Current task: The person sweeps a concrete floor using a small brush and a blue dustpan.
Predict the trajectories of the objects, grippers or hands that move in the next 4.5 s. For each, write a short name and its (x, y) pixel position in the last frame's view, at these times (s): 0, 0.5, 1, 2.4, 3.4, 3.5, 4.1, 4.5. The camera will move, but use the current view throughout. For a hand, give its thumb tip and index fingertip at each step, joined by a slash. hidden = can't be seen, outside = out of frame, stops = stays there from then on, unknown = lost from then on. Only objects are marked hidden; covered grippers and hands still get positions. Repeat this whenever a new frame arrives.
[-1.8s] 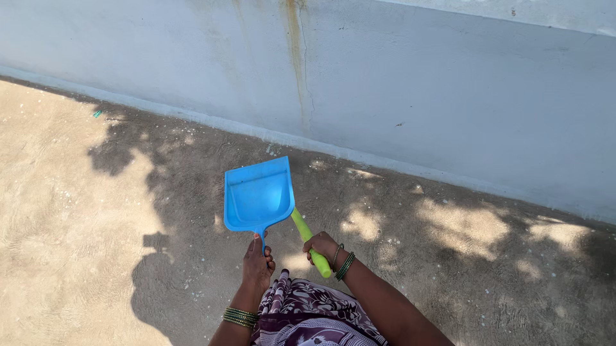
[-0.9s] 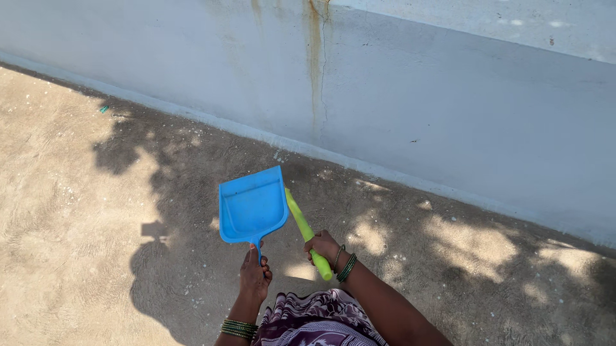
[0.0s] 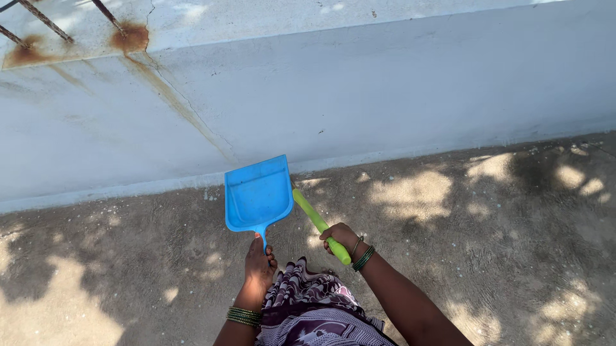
blue plastic dustpan: (258, 197) (271, 196) (307, 194) (310, 240) (388, 242) (395, 240) (401, 237) (375, 246)
brush with lime green handle: (316, 220) (365, 208) (356, 219) (410, 233) (465, 251) (469, 252) (488, 243) (439, 243)
left hand: (256, 235)/(267, 231) (268, 231)/(278, 229) (307, 230)/(313, 229) (313, 281)/(321, 275) (391, 285)/(392, 279) (399, 284)/(398, 278) (409, 281)/(407, 274) (385, 291)/(385, 283)
right hand: (321, 236)/(323, 238) (353, 229)/(355, 230) (358, 235)/(359, 236) (409, 252)/(409, 254) (471, 274)/(472, 277) (470, 275)/(473, 276) (485, 263)/(485, 266) (447, 269)/(448, 266)

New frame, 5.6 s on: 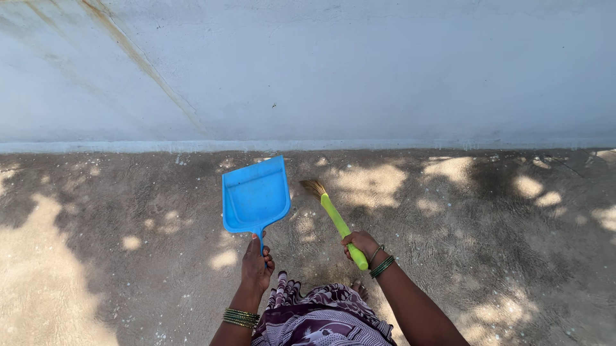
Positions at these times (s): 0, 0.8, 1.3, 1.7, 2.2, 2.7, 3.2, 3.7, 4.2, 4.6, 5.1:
blue plastic dustpan: (255, 199) (327, 185) (353, 171) (353, 169) (359, 157) (349, 159) (360, 161) (377, 183) (349, 227) (327, 270) (336, 266)
brush with lime green handle: (337, 220) (403, 205) (397, 200) (434, 189) (399, 189) (447, 179) (406, 180) (446, 189) (408, 216) (383, 241) (407, 246)
left hand: (254, 236)/(266, 233) (327, 221)/(333, 221) (352, 206)/(358, 207) (352, 205)/(355, 207) (355, 192)/(361, 192) (346, 191)/(353, 193) (360, 196)/(366, 196) (386, 220)/(389, 217) (369, 266)/(371, 259) (352, 312)/(356, 299) (358, 306)/(359, 294)
right hand: (342, 241)/(342, 242) (405, 227)/(406, 229) (403, 228)/(407, 221) (428, 212)/(430, 213) (404, 209)/(405, 211) (430, 202)/(439, 201) (411, 203)/(415, 202) (438, 216)/(444, 212) (418, 237)/(418, 238) (399, 272)/(400, 255) (423, 263)/(425, 262)

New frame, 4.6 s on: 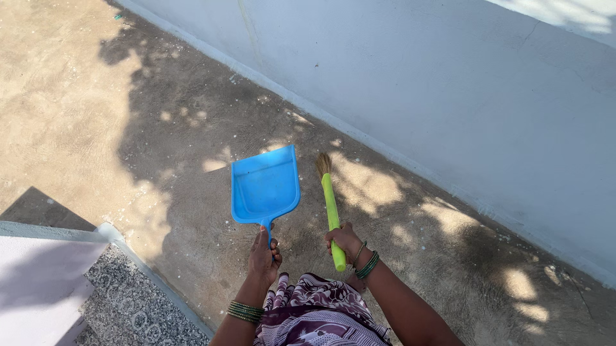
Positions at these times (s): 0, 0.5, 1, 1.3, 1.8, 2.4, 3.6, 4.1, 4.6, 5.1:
blue plastic dustpan: (265, 188) (274, 191) (289, 201) (302, 218) (288, 246) (241, 293) (345, 266) (387, 236) (404, 205) (386, 183)
brush with lime green handle: (331, 208) (349, 224) (354, 224) (385, 237) (367, 242) (306, 302) (421, 279) (446, 267) (459, 247) (455, 232)
left hand: (261, 227)/(274, 225) (269, 226)/(279, 224) (287, 241)/(295, 238) (303, 259)/(310, 255) (293, 289)/(303, 281) (251, 339)/(262, 327) (347, 313)/(354, 305) (383, 281)/(387, 276) (394, 243)/(399, 242) (374, 217)/(379, 218)
right hand: (326, 236)/(338, 228) (352, 245)/(354, 246) (357, 253)/(364, 242) (389, 257)/(392, 258) (368, 277)/(376, 260) (319, 318)/(321, 317) (429, 306)/(430, 305) (449, 301)/(455, 286) (444, 271)/(457, 266) (448, 254)/(448, 254)

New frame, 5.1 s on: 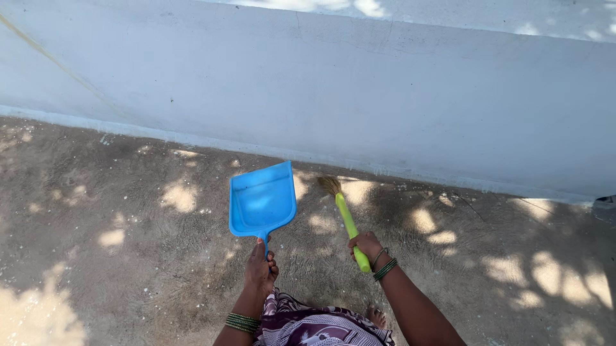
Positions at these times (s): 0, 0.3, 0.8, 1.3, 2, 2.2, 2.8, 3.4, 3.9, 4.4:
blue plastic dustpan: (262, 203) (274, 199) (284, 197) (279, 206) (299, 204) (310, 199) (298, 200) (298, 206) (339, 216) (347, 235)
brush with lime green handle: (347, 219) (354, 220) (365, 210) (329, 201) (365, 204) (387, 207) (356, 223) (395, 238) (381, 242) (415, 246)
left hand: (259, 240)/(269, 237) (271, 235)/(280, 234) (283, 235)/(289, 234) (282, 245)/(290, 242) (300, 244)/(308, 241) (307, 236)/(315, 235) (289, 238)/(299, 238) (285, 244)/(296, 243) (326, 255)/(333, 254) (340, 277)/(347, 275)
right hand: (347, 242)/(350, 241) (344, 247)/(355, 238) (357, 231)/(359, 231) (329, 224)/(335, 219) (359, 224)/(360, 225) (390, 221)/(390, 222) (354, 248)/(355, 249) (379, 257)/(381, 258) (378, 263)/(378, 264) (404, 282)/(417, 266)

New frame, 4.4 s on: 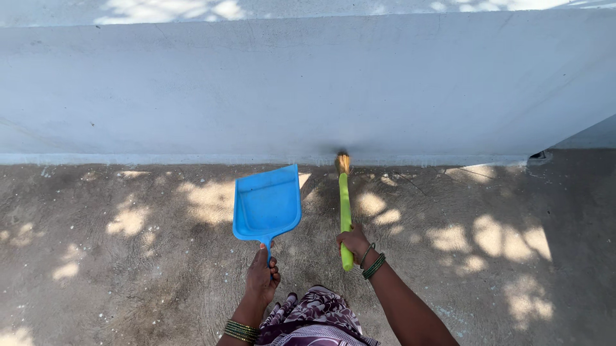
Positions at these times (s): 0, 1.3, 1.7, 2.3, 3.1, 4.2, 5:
blue plastic dustpan: (267, 206) (227, 245) (236, 254) (260, 273) (279, 304) outside outside
brush with lime green handle: (346, 207) (312, 250) (350, 244) (340, 278) (353, 298) outside (318, 334)
left hand: (262, 245)/(274, 243) (228, 290)/(240, 284) (236, 299)/(250, 290) (262, 322)/(272, 310) outside/(299, 340) outside outside
right hand: (338, 241)/(351, 225) (317, 265)/(320, 267) (340, 268)/(345, 266) (351, 294)/(352, 296) (365, 312)/(367, 312) outside outside

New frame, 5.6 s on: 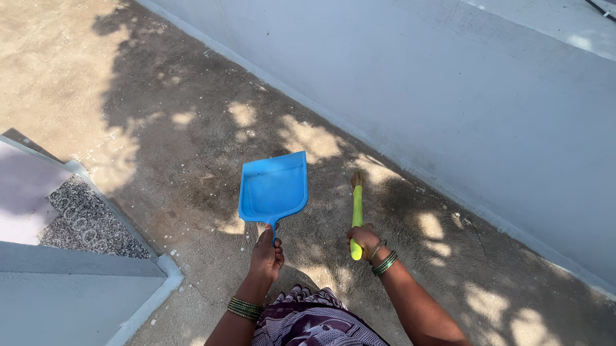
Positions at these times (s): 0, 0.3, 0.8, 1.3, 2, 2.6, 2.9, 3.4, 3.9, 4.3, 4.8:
blue plastic dustpan: (273, 190) (255, 165) (243, 145) (240, 135) (270, 100) (249, 80) (226, 79) (203, 80) (200, 66) (202, 58) (193, 46)
brush with lime green handle: (357, 210) (295, 217) (316, 184) (304, 163) (345, 142) (303, 113) (267, 132) (287, 110) (256, 109) (275, 83) (258, 80)
left hand: (267, 226)/(279, 226) (246, 199)/(259, 201) (236, 175)/(247, 178) (236, 162)/(247, 165) (266, 127)/(276, 132) (245, 106)/(254, 111) (222, 104)/(233, 109) (203, 105)/(214, 109) (204, 89)/(214, 93) (206, 79)/(216, 84) (199, 68)/(209, 73)
right hand: (347, 235)/(354, 229) (299, 235)/(303, 227) (321, 204)/(323, 205) (305, 188)/(313, 179) (350, 158)/(352, 160) (301, 130)/(306, 129) (270, 141)/(275, 136) (283, 128)/(294, 121) (262, 118)/(264, 112) (274, 99)/(283, 95) (269, 91)/(271, 89)

